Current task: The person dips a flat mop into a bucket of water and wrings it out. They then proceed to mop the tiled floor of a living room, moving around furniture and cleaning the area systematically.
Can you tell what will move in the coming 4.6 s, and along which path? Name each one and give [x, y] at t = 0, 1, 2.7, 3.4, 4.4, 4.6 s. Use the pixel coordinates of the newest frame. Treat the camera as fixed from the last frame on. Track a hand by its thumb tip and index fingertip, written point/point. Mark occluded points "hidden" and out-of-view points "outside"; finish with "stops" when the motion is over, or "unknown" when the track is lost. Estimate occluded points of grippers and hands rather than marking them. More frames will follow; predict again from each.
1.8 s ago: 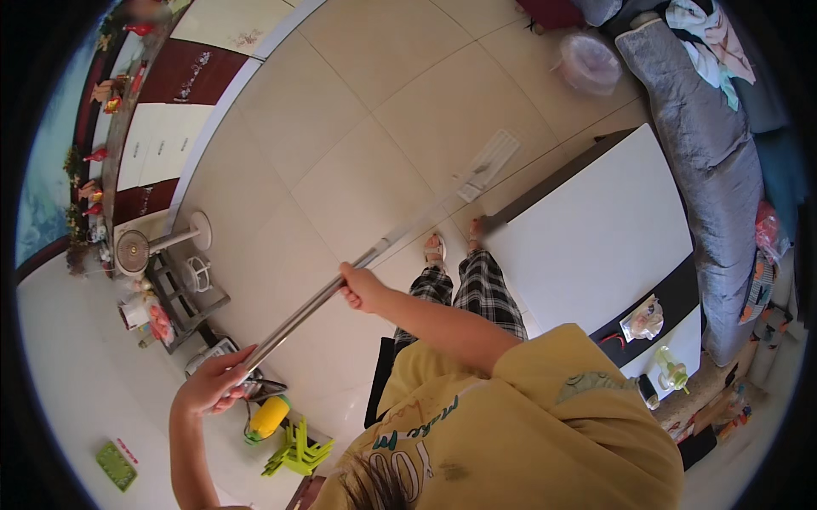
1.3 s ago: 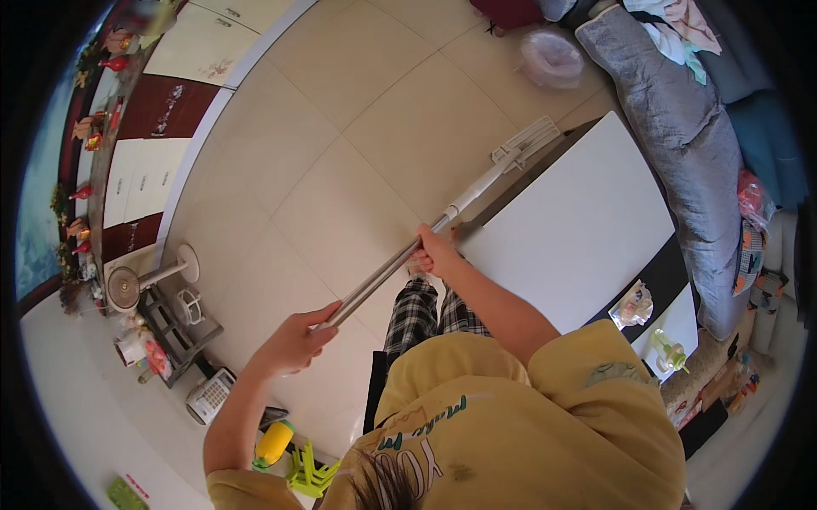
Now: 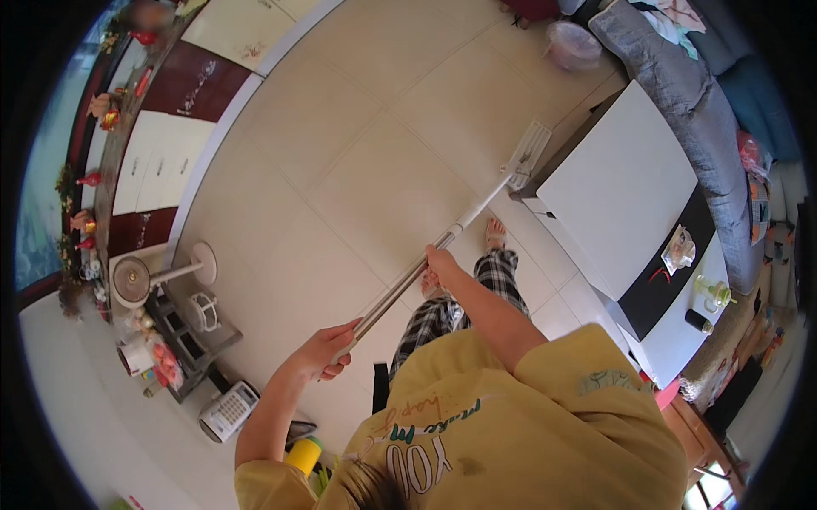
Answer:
flat mop with white head and metal handle: [457, 229] [480, 177] [423, 296] [424, 71] [444, 115] [424, 205]
left hand: [354, 331]/[363, 322] [369, 255]/[375, 250] [413, 454]/[400, 434] [414, 163]/[402, 138] [400, 237]/[393, 204] [370, 360]/[361, 325]
right hand: [429, 244]/[431, 262] [438, 201]/[437, 219] [408, 337]/[423, 346] [551, 269]/[544, 279] [578, 318]/[572, 324] [566, 305]/[560, 312]

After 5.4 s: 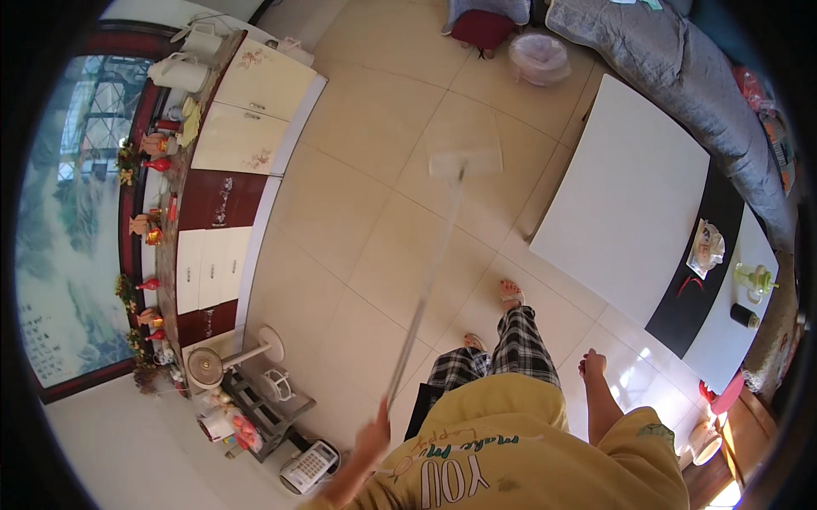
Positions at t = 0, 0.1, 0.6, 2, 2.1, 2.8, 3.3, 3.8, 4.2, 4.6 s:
flat mop with white head and metal handle: [426, 291] [421, 328] [442, 120] [340, 246] [359, 260] [429, 299] [317, 245] [558, 342] [436, 272] [304, 204]
left hand: [390, 416]/[381, 389] [387, 448]/[378, 422] [422, 207]/[418, 185] [407, 277]/[418, 277] [426, 306]/[439, 303] [417, 432]/[419, 422] [463, 482]/[463, 475] [402, 441]/[403, 431] [405, 444]/[408, 436] [433, 482]/[435, 477]
right hand: [591, 350]/[585, 356] [582, 346]/[577, 353] [587, 378]/[580, 383] [406, 274]/[409, 281] [442, 296]/[443, 296] [536, 372]/[530, 348] [373, 277]/[367, 262] [649, 448]/[654, 428] [521, 355]/[522, 334] [346, 231]/[349, 224]

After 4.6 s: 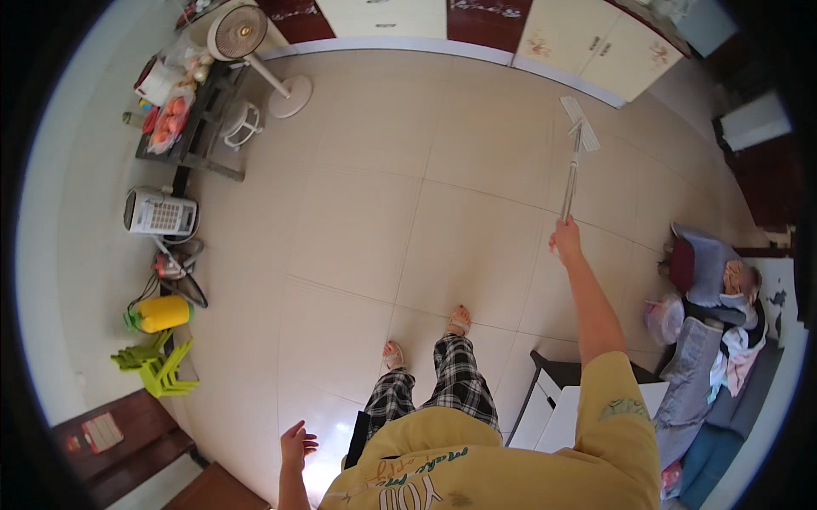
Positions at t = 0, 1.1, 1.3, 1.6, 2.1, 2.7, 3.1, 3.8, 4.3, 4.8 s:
flat mop with white head and metal handle: [573, 164] [425, 420] [388, 361] [356, 318] [417, 471] [397, 320] [357, 270] [363, 479] [331, 360] [283, 278]
left hand: [303, 431]/[304, 423] [278, 383]/[284, 375] [274, 406]/[280, 397] [256, 431]/[259, 422] [293, 437]/[298, 430] [244, 413]/[248, 407] [224, 407]/[228, 402] [245, 416]/[251, 410] [233, 406]/[239, 400] [218, 418]/[223, 415]
right hand: [557, 224]/[558, 219] outside [415, 471]/[426, 453] [389, 403]/[399, 384] outside [398, 403]/[410, 390] [375, 358]/[388, 344] outside [339, 446]/[350, 435] [314, 371]/[322, 356]

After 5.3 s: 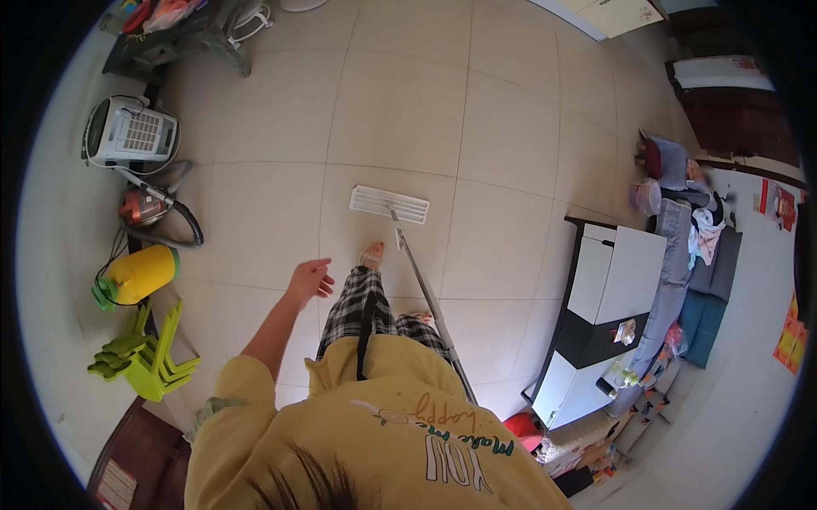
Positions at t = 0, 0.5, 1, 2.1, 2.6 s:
flat mop with white head and metal handle: [439, 316] [414, 158] [452, 305] [435, 172] [436, 260]
left hand: [324, 269]/[330, 262] [287, 322]/[291, 314] [314, 369]/[316, 359] [281, 355]/[283, 345] [302, 323]/[306, 315]
right hand: [515, 478]/[520, 464] [469, 265]/[472, 247] [486, 400]/[491, 387] [466, 279]/[470, 261] [476, 383]/[483, 365]

